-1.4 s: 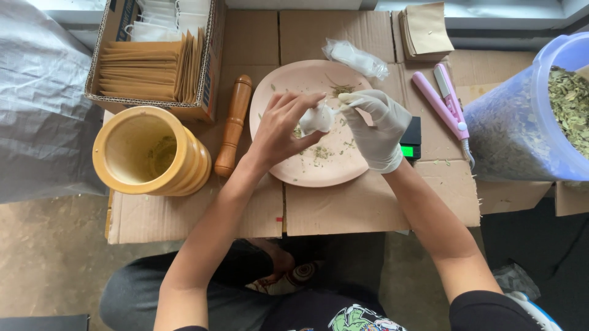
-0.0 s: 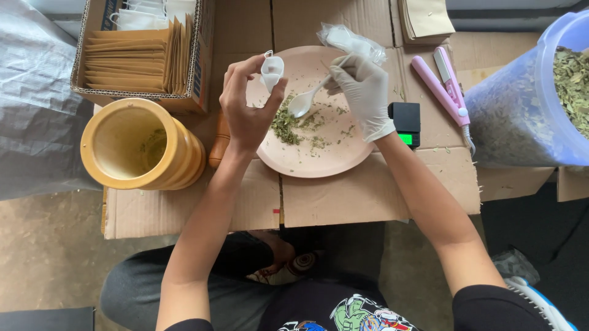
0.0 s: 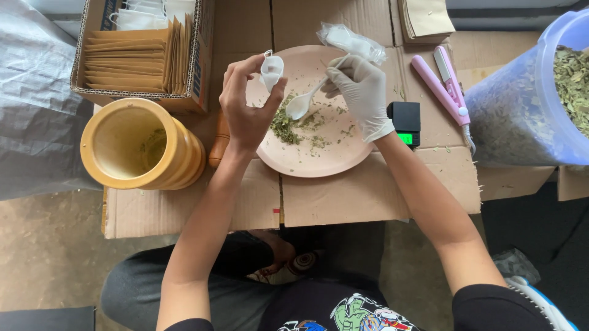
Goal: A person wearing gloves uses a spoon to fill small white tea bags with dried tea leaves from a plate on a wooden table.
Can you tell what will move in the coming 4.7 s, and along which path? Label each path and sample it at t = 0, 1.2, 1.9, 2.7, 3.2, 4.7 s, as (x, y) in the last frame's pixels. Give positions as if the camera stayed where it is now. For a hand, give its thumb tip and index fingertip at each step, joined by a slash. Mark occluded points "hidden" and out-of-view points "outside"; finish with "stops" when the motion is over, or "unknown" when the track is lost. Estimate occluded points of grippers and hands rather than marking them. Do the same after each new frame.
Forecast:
white plastic spoon: (310, 95) (321, 75) (301, 105) (312, 103) (317, 96) (316, 88)
right hand: (329, 68)/(329, 69) (347, 55)/(347, 55) (318, 79)/(320, 85) (328, 74)/(327, 79) (335, 66)/(334, 71) (340, 61)/(337, 66)

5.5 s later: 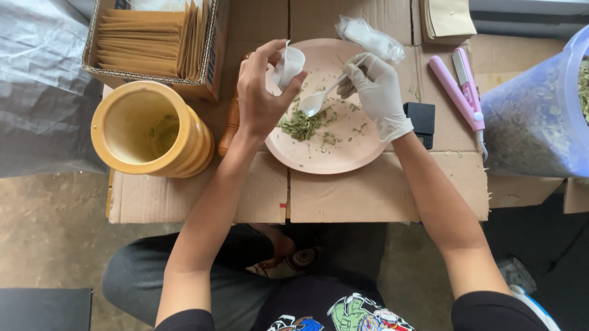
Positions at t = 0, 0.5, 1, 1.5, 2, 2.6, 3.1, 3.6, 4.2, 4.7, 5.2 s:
small white tea bag: (290, 66) (288, 66) (284, 62) (288, 66) (306, 75) (304, 81) (314, 92) (307, 118) (299, 119) (274, 114) (271, 115)
white plastic spoon: (324, 94) (322, 95) (325, 91) (360, 60) (361, 55) (351, 61) (350, 73) (335, 117) (363, 104) (336, 124) (349, 118)
left hand: (303, 73)/(284, 45) (306, 71)/(285, 38) (301, 69)/(279, 32) (308, 73)/(288, 38) (323, 86)/(310, 53) (319, 93)/(310, 53) (329, 101)/(322, 69) (324, 122)/(311, 92) (312, 121)/(298, 97) (284, 115)/(266, 95) (283, 116)/(263, 95)
right hand: (348, 65)/(346, 71) (343, 67)/(342, 75) (349, 62)/(346, 69) (396, 29)/(391, 40) (402, 30)/(396, 39) (386, 40)/(382, 41) (361, 45)/(359, 46) (347, 86)/(348, 81) (409, 81)/(401, 88) (361, 115)/(360, 120) (383, 123)/(379, 128)

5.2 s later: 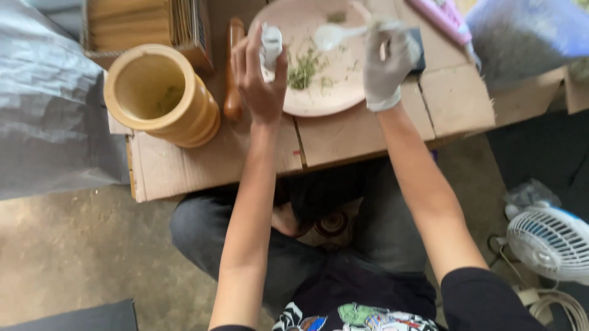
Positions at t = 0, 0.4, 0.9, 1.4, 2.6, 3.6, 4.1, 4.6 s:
small white tea bag: (271, 48) (273, 50) (275, 40) (279, 35) (274, 31) outside outside (258, 3)
white plastic spoon: (345, 33) (334, 43) (345, 37) (333, 48) outside (296, 12) (283, 7) (291, 4)
left hand: (282, 46)/(260, 26) (286, 47)/(265, 27) (286, 38)/(265, 18) (291, 32)/(268, 13) (290, 33)/(261, 12) (277, 0)/outside (270, 0)/outside (272, 7)/outside
right hand: (379, 25)/(375, 37) (354, 32)/(354, 33) (368, 25)/(366, 26) (353, 16)/(351, 22) outside outside outside outside

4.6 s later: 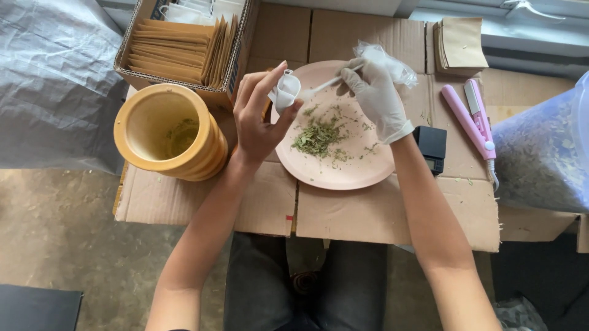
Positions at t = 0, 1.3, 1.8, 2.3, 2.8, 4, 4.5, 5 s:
small white tea bag: (286, 92) (304, 111) (306, 124) (307, 123) (309, 120) (305, 111) (303, 106) (302, 105)
white plastic spoon: (322, 87) (339, 82) (354, 114) (339, 116) (335, 109) (342, 97) (344, 95) (345, 101)
left hand: (299, 98)/(283, 67) (319, 121)/(311, 93) (319, 142)/(313, 109) (318, 140)/(315, 106) (321, 132)/(316, 108) (315, 118)/(310, 95) (313, 116)/(305, 92) (314, 113)/(305, 92)
right hand: (344, 73)/(337, 74) (365, 66)/(360, 69) (373, 83)/(372, 90) (356, 86)/(355, 95) (349, 83)/(349, 95) (368, 65)/(361, 77) (373, 61)/(366, 73) (372, 62)/(365, 77)

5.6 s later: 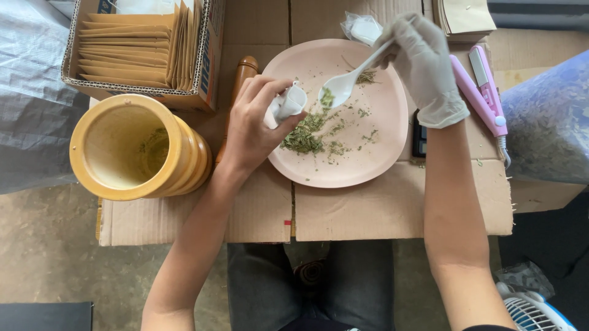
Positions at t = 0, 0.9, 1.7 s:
small white tea bag: (289, 103) (308, 107) (303, 107)
white plastic spoon: (354, 74) (343, 83) (344, 79)
left hand: (305, 113)/(291, 86) (325, 116)/(314, 90) (322, 114)/(311, 86)
right hand: (397, 24)/(384, 39) (367, 48)/(363, 59) (375, 53)/(374, 59)

